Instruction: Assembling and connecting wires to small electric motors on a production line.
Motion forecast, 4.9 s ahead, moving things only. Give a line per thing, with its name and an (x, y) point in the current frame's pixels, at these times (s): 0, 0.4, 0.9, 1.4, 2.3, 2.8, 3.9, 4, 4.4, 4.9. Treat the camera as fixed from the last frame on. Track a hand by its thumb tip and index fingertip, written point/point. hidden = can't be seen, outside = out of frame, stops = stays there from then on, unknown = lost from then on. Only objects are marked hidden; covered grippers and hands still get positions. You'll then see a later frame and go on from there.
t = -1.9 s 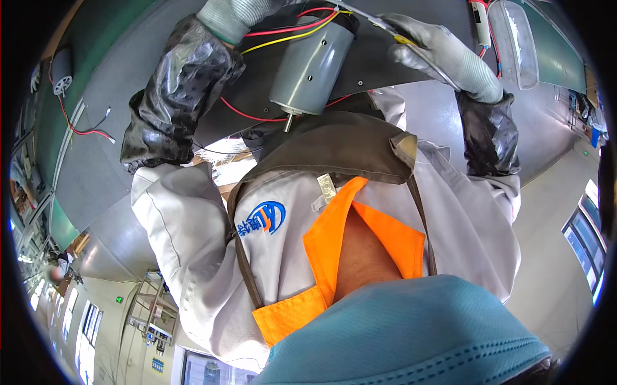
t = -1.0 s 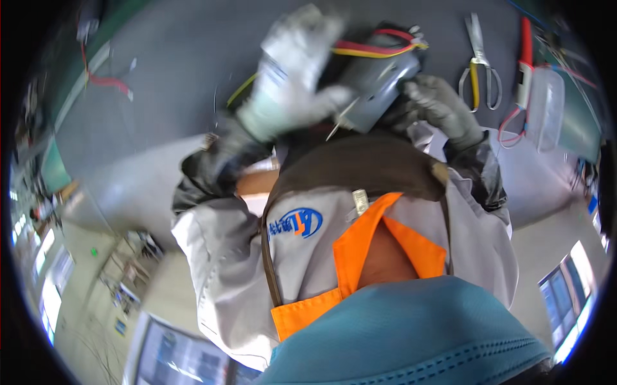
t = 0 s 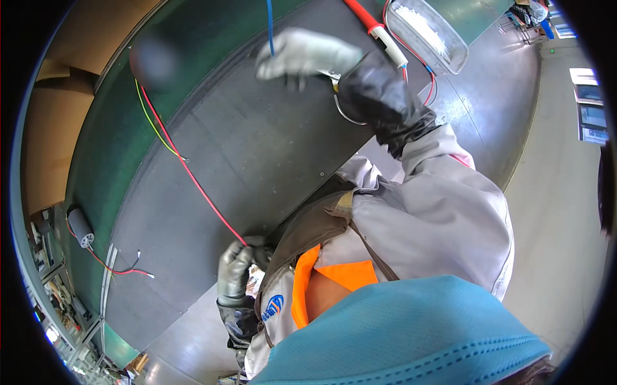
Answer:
blue test cable with clip: (272, 46) (317, 124) (316, 105) (310, 129) (316, 140) (263, 104) (279, 110) (280, 111) (310, 79) hidden
red and white test probe: (376, 30) (376, 30) (376, 30) (376, 30) (376, 30) (375, 27) (343, 36) (355, 38) (346, 18) (346, 18)
left hand: (250, 245)/(259, 239) (227, 169)/(228, 160) (219, 119)/(241, 111) (216, 125)/(239, 114) (237, 122)/(254, 114) (207, 135)/(216, 121) (213, 135)/(230, 120) (209, 137)/(231, 119) (181, 158)/(198, 160) (208, 92)/(206, 91)
right hand: (261, 76)/(260, 76) (272, 139)/(245, 116) (276, 114)/(252, 107) (268, 128)/(256, 92) (271, 133)/(260, 99) (375, 38)/(378, 24) (348, 45)/(348, 30) (368, 55)/(366, 33) (307, 91)/(300, 93) outside

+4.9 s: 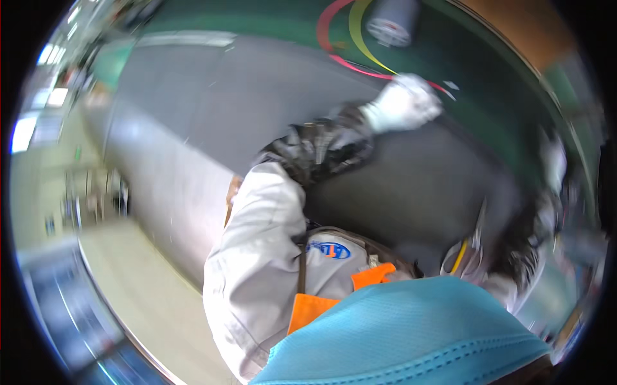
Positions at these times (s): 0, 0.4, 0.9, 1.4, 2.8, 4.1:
gray motor with red and yellow wires: (580, 168) (575, 148) (571, 136) (514, 118) (367, 193) (377, 236)
left hand: (437, 115)/(437, 110) (438, 115)/(436, 105) (442, 111)/(440, 104) (435, 102)/(432, 95) (377, 134)/(369, 126) (386, 179)/(383, 172)
right hand: (551, 144)/(558, 133) (576, 161)/(585, 161) (565, 147)/(573, 147) (507, 147)/(498, 134) (530, 264)/(530, 262) (543, 271)/(547, 267)

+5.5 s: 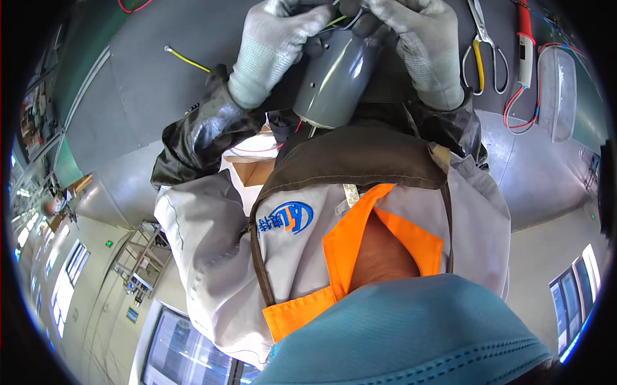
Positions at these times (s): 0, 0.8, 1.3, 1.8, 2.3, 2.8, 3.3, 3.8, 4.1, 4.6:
gray motor with red and yellow wires: (336, 75) (355, 82) (359, 83) (351, 89) (352, 72) (352, 58) (351, 61) (348, 67) (351, 77) (354, 43)
scissors with yellow handle: (482, 38) (482, 38) (482, 38) (482, 38) (484, 35) (460, 70) (463, 46) (436, 46) (473, 35) (491, 26)
white zip tie: (351, 21) (381, 12) (381, 9) (412, 60) outside outside outside (360, 7) hidden hidden
left hand: (326, 9)/(325, 6) (366, 17)/outside (372, 28)/(375, 10) (375, 59)/(378, 50) (377, 33)/(374, 10) outside outside outside (219, 56)/(258, 37) (358, 41)/outside
right hand: outside (401, 10)/(397, 2) outside (439, 19)/(426, 27) (487, 45)/(500, 33) (459, 109)/(476, 77) (468, 58)/(452, 51) (423, 70)/(427, 23) (459, 48)/(471, 18) (382, 26)/(377, 35)

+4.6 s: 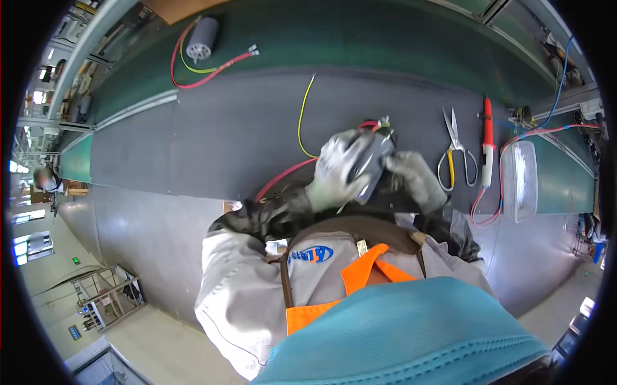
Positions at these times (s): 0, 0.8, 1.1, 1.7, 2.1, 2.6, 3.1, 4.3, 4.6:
gray motor with red and yellow wires: (371, 166) (394, 6) stops
blue test cable with clip: (501, 119) (517, 120) (422, 155) (440, 151) (436, 159) (432, 138) (428, 144) (428, 136) (424, 191)
red and white test probe: (488, 145) (488, 145) (488, 145) (488, 145) (488, 145) (488, 145) (453, 101) (498, 141) (498, 141)
left hand: (371, 165)/(370, 128) (325, 165)/(333, 159) (324, 189)/(329, 190) (384, 95)/(400, 100) (386, 104)/(400, 107) (386, 116)/(400, 115) (383, 119)/(394, 122) (373, 106)/(394, 116) (357, 96)/(376, 107)
right hand: (387, 156)/(382, 162) (505, 121)/(502, 114) (401, 159)/(396, 157) (419, 128)/(424, 104) (415, 136)/(423, 109) (443, 140)/(456, 116) (460, 116)/(462, 95) (437, 154)/(456, 119) (395, 193)/(376, 178)

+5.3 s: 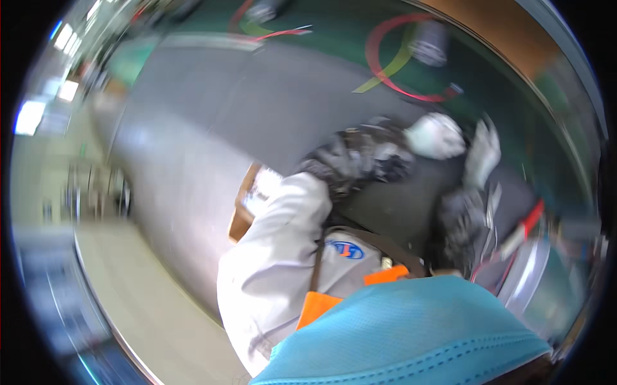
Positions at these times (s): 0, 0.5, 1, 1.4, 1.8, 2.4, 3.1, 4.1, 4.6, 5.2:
blue test cable with clip: (498, 209) (516, 191) stops
left hand: (448, 153)/(459, 151) (459, 156)/(455, 151) (454, 157)/(455, 153) (454, 155)/(456, 152) (456, 155)/(457, 152) (454, 157)/(458, 153) (428, 131)/(430, 125) stops
right hand: (481, 126)/(482, 116) (473, 128)/(474, 117) (472, 128)/(472, 117) (471, 127)/(471, 116) (472, 127)/(473, 117) (471, 129)/(472, 118) (440, 109)/(440, 100) stops

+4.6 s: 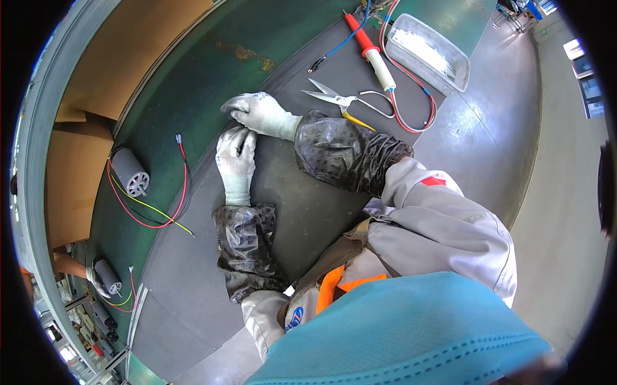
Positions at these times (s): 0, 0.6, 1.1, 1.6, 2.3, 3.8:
left hand: (252, 135)/(247, 131) (251, 134)/(247, 130) (251, 133)/(247, 128) (252, 131)/(248, 127) (252, 130)/(248, 126) (263, 134)/(263, 127)
right hand: (233, 115)/(225, 110) (233, 114)/(225, 110) (233, 113)/(226, 107) (234, 111)/(226, 107) (234, 110)/(226, 105) outside

